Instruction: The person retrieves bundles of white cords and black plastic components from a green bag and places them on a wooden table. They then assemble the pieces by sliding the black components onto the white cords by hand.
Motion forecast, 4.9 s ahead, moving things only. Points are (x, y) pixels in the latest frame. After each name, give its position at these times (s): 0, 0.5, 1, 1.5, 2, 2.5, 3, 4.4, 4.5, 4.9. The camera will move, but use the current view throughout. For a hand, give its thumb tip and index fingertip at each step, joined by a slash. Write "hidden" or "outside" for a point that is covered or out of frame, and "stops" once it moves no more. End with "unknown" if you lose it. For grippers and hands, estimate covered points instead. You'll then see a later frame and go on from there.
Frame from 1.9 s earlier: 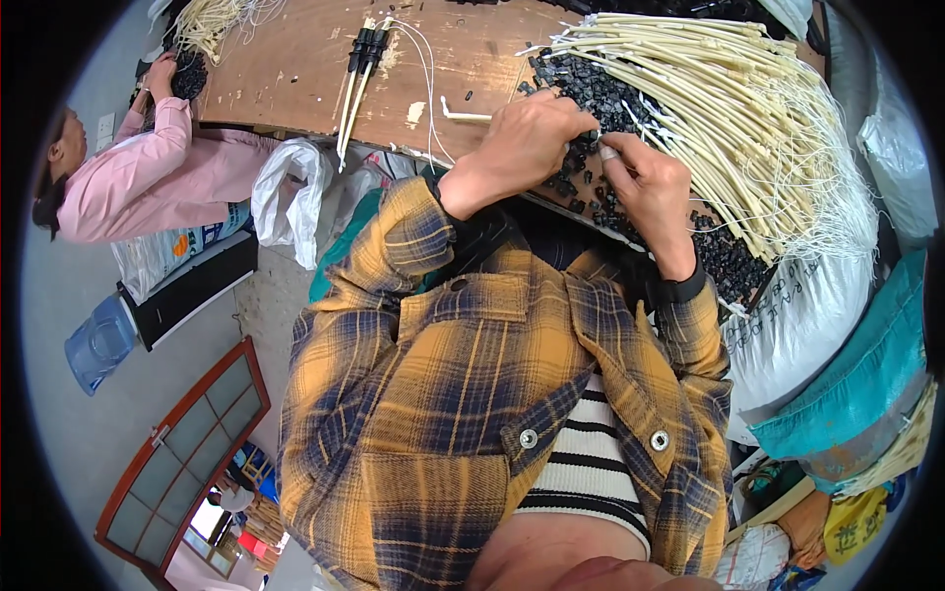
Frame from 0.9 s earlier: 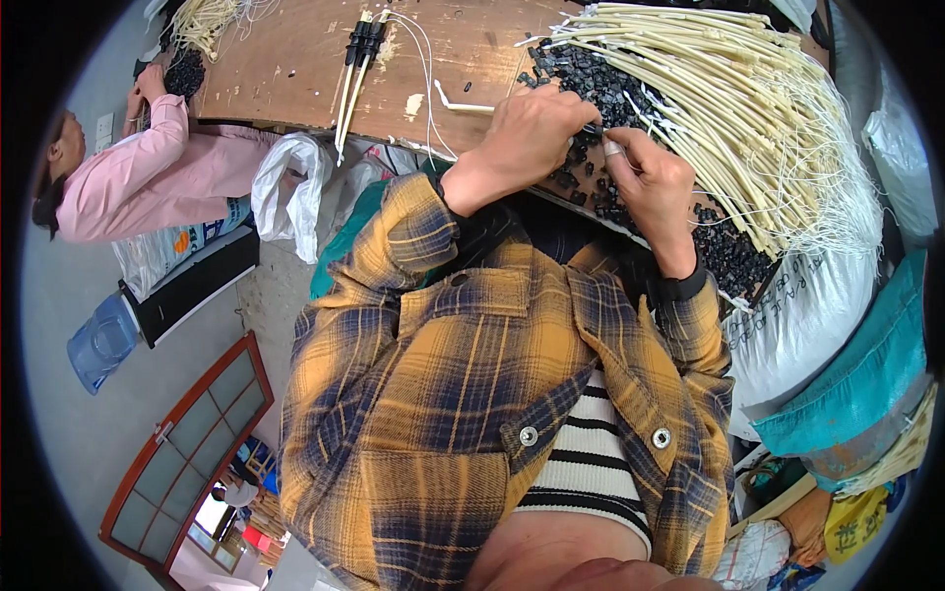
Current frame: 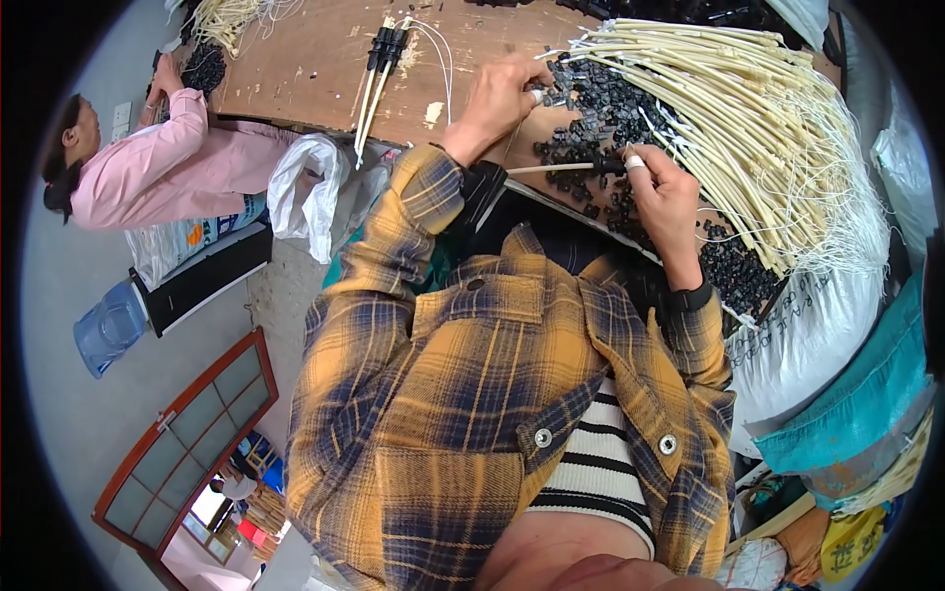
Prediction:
cream plastic rod with white cord: (561, 167) (528, 154) (520, 140) (512, 126) (383, 106) (323, 113) (394, 82) (379, 92) stops
black plastic sleeve: (604, 165) (607, 158) (610, 150) (613, 142) (485, 65) (386, 38) (533, 73) (396, 48) stops
cream plastic rod with white cord: hidden hidden hidden hidden hidden hidden hidden hidden (656, 82) (619, 140)
black plastic sleeve: hidden hidden hidden hidden hidden hidden hidden (545, 81) (542, 76) (562, 98)
left hand: (531, 92)/(544, 82) (639, 160)/(656, 164) (604, 122)/(616, 102) (604, 143)/(624, 129) (488, 64)/(495, 49) (380, 44)/(379, 20) (508, 73)/(538, 58) (544, 86)/(558, 61) (543, 82)/(561, 59) (555, 86)/(574, 77)
right hand: (631, 159)/(626, 153) (633, 146)/(617, 135) (633, 145)/(637, 133) (651, 173)/(635, 145) (645, 114)/(648, 105) (592, 138)/(590, 122) (597, 108)/(585, 97) (704, 156)/(706, 144) (696, 163)/(699, 145) (669, 188)/(663, 169)

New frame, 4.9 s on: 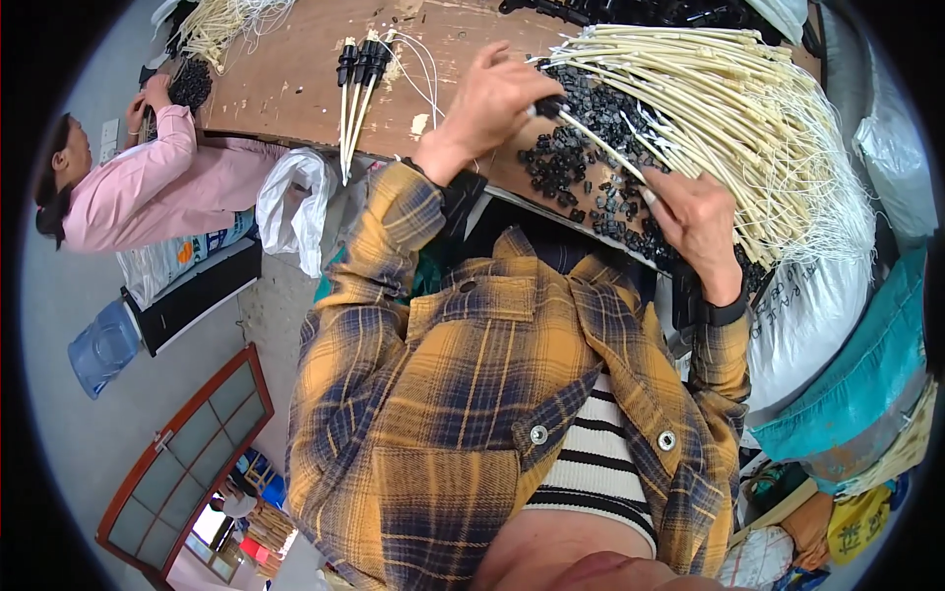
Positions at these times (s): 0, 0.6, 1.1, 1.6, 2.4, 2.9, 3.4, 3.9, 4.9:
cream plastic rod with white cord: (604, 145) (602, 105) (474, 135) (478, 146) (551, 157) (512, 141) (521, 144) (511, 149) (489, 161)
black plastic sleeve: (548, 105) (571, 119) (577, 132) (575, 148) (603, 161) (604, 153) (605, 145) (606, 136) (598, 145)
left hand: (541, 94)/(559, 84) (590, 129)/(595, 119) (550, 135)/(581, 117) (578, 155)/(602, 129) (509, 99)/(513, 75) (608, 154)/(618, 143) (599, 158)/(624, 143) (592, 141)/(603, 126) (591, 153)/(608, 136)
right hand: (654, 189)/(648, 171) (593, 165)/(596, 140) (620, 153)/(618, 139) (603, 161)/(603, 147) (622, 161)/(619, 159) (614, 149)/(608, 148) (613, 152)/(605, 148) (621, 147)/(624, 143) (634, 171)/(616, 139)

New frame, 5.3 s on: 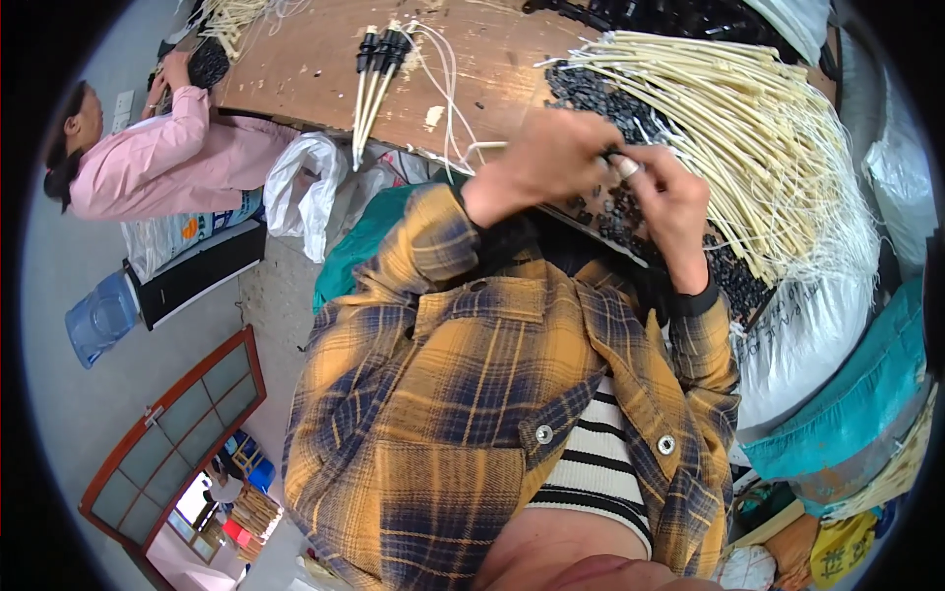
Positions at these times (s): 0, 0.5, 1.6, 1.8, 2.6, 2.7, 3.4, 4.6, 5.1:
cream plastic rod with white cord: (495, 145) (449, 33) (413, 93) stops
black plastic sleeve: (608, 152) (436, 53) (428, 48) stops
cream plastic rod with white cord: hidden hidden hidden (659, 110) (552, 58) (577, 73) (624, 114) (546, 177) (544, 164)
black plastic sleeve: hidden hidden (546, 31) (557, 64) (523, 75) (555, 85) (589, 118) (595, 174) (602, 169)
left hand: (601, 155)/(615, 144) (436, 55)/(430, 42) (526, 36)/(528, 23) (546, 70)/(560, 47) (544, 91)/(543, 78) (566, 105)/(565, 100) (576, 123)/(600, 105) (575, 112)/(596, 109) (508, 86)/(515, 65)
right hand: (628, 162)/(626, 138) (619, 151)/(626, 147) (721, 158)/(723, 149) (710, 159)/(710, 142) (773, 199)/(762, 188) (646, 178)/(652, 158) (624, 162)/(624, 150) (614, 169)/(609, 157) (622, 166)/(611, 160)

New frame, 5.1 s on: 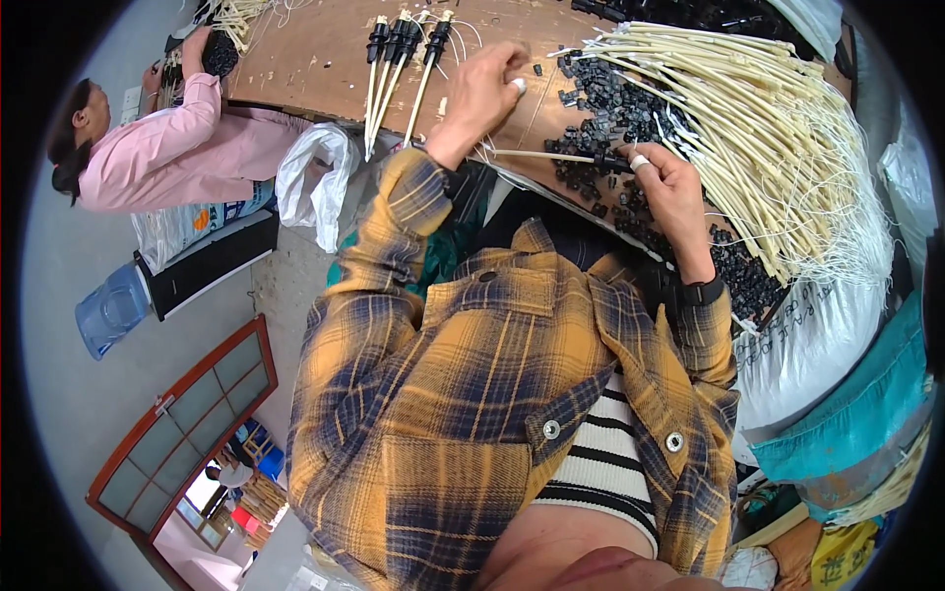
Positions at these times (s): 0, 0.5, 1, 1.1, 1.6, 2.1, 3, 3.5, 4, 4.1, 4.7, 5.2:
cream plastic rod with white cord: (555, 157) (574, 154) (514, 141) (514, 139) (511, 133) (501, 129) (491, 127) (399, 112) (392, 87) stops
black plastic sleeve: (614, 163) (618, 162) (619, 140) (622, 142) (619, 144) (617, 147) (601, 134) (519, 83) (424, 46) (408, 42) stops
cream plastic rod with white cord: hidden hidden hidden hidden hidden hidden hidden hidden hidden hidden (672, 83) (627, 69)
black plastic sleeve: hidden hidden hidden hidden hidden hidden hidden hidden hidden hidden (543, 29) (625, 130)
left hand: (518, 78)/(524, 57) (584, 101)/(598, 76) (617, 134)/(638, 97) (615, 139)/(622, 112) (608, 130)/(612, 122) (605, 115)/(613, 105) (593, 140)/(610, 123) (541, 85)/(538, 74) (436, 28)/outside (531, 26)/outside (535, 34)/(555, 14) (610, 118)/(631, 118)
right hand: (634, 159)/(624, 153) (636, 152)/(630, 155) (630, 141)/(621, 142) (630, 145)/(623, 143) (621, 149)/(625, 141) (635, 157)/(636, 135) (639, 163)/(628, 127) (635, 110)/(644, 95) (657, 143)/(661, 135) (700, 139)/(705, 133) (716, 129)/(713, 103) (633, 150)/(638, 119)

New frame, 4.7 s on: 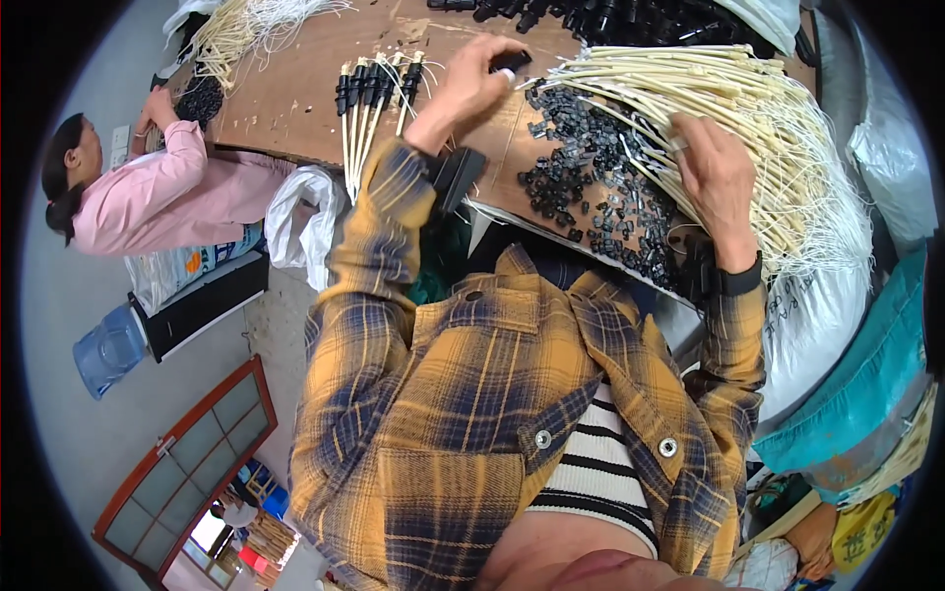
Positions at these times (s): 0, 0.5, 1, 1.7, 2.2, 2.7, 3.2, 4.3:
cream plastic rod with white cord: (635, 103) (589, 96) (537, 91) (460, 166) (502, 182) (543, 200) (529, 192) (488, 170)
black plastic sleeve: (509, 62) (593, 155) (522, 102) (563, 143) (575, 170) (586, 189) (591, 187) hidden
left hand: (503, 68)/(520, 47) (579, 144)/(598, 142) (546, 125)/(549, 108) (548, 152)/(572, 132) (565, 183)/(594, 154) (541, 125)/(560, 119) (481, 117)/(481, 101) (579, 152)/(584, 135)
right hand: (681, 143)/(675, 118) (602, 173)/(605, 142) (750, 194)/(749, 199) (614, 165)/(613, 155) (591, 179)/(590, 167) (604, 185)/(600, 175) (608, 179)/(603, 177) (599, 162)/(595, 163)

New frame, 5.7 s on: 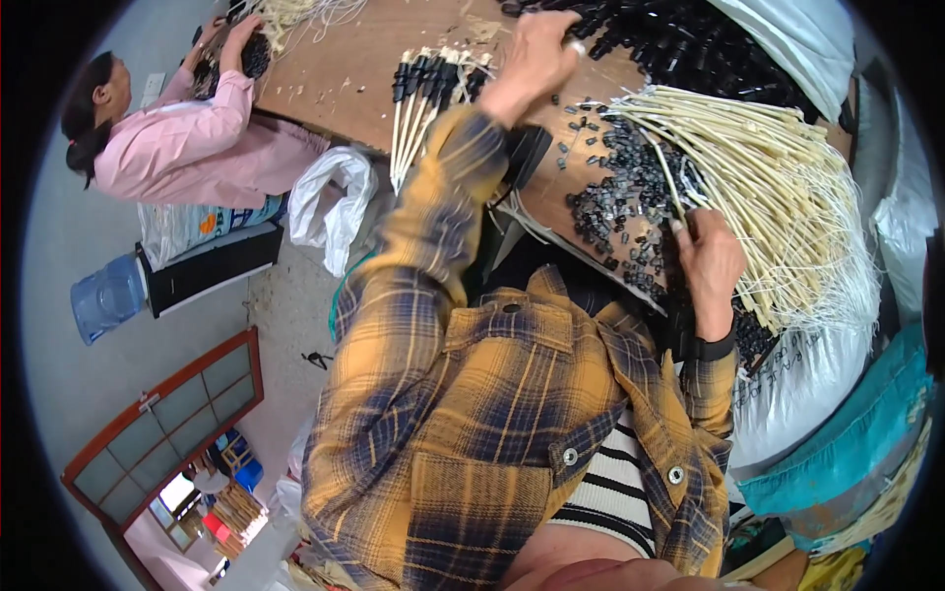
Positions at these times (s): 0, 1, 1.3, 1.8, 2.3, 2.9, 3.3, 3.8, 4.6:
cream plastic rod with white cord: (669, 180) (678, 209) (608, 128) (525, 168) (534, 178) (539, 168) (537, 165) (549, 171) (579, 228)
black plastic sleeve: hidden (629, 163) (569, 131) (619, 167) (629, 184) (628, 184) (628, 187) (627, 201) (623, 224)
left hand: (578, 42)/(579, 11) (639, 170)/(642, 159) (582, 149)/(581, 141) (595, 171)/(626, 154) (609, 185)/(635, 169) (603, 183)/(634, 169) (600, 185)/(633, 172) (608, 204)/(640, 189) (588, 166)/(607, 152)
right hand: (679, 223)/(692, 224) (695, 222)/(717, 191) (753, 260)/(750, 246) (654, 209)/(653, 196) (649, 210)/(649, 197) (659, 207)/(660, 196) (656, 214)/(658, 203) (637, 216)/(640, 200) (638, 219)/(636, 210)

